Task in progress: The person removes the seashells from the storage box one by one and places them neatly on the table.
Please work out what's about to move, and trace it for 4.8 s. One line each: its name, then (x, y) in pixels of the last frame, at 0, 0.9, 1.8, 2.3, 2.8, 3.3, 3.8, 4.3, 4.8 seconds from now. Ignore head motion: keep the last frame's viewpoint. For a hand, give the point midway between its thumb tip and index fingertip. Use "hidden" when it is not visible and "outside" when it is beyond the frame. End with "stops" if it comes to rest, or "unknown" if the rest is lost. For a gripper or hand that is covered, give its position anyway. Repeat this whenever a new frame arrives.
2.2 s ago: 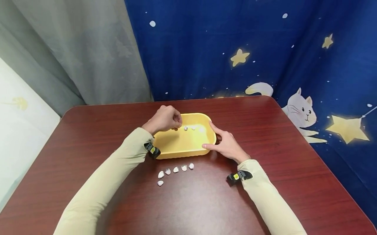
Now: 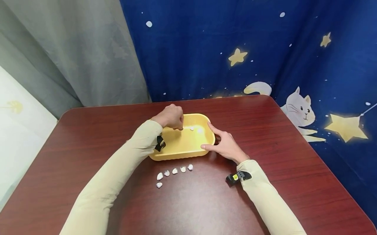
purple-gray seashell: hidden (163, 149) (166, 180) stops
left hand: (177, 128) (158, 148) (160, 177) (161, 178) (163, 172) (175, 137) (185, 121) (188, 122) (187, 128)

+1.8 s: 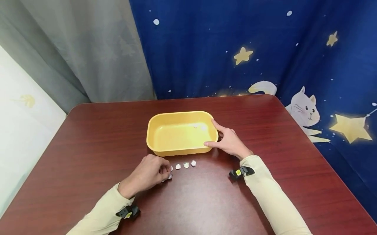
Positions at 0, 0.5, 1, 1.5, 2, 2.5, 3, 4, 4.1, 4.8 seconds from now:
left hand: (164, 174) (165, 174) (167, 168) (180, 134) (189, 119) (193, 120) (191, 126) stops

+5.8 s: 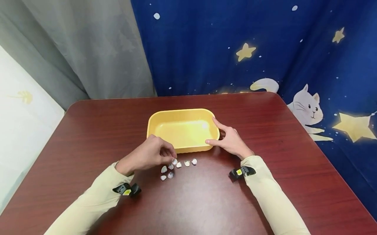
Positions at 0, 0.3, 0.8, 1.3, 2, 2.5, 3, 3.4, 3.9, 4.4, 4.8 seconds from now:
small white seashell: (175, 162) (178, 170) stops
left hand: (171, 161) (174, 168) (175, 172) (178, 165) (189, 126) (192, 124) (196, 123) (199, 122) (201, 124) (198, 125) (197, 124)

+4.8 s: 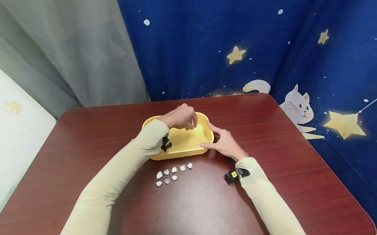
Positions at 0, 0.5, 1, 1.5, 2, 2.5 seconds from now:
pale lilac-white seashell: hidden hidden (177, 156) (181, 171) (181, 174) (183, 175)
left hand: (191, 128) (181, 142) (176, 157) (178, 169) (175, 170) (176, 172)

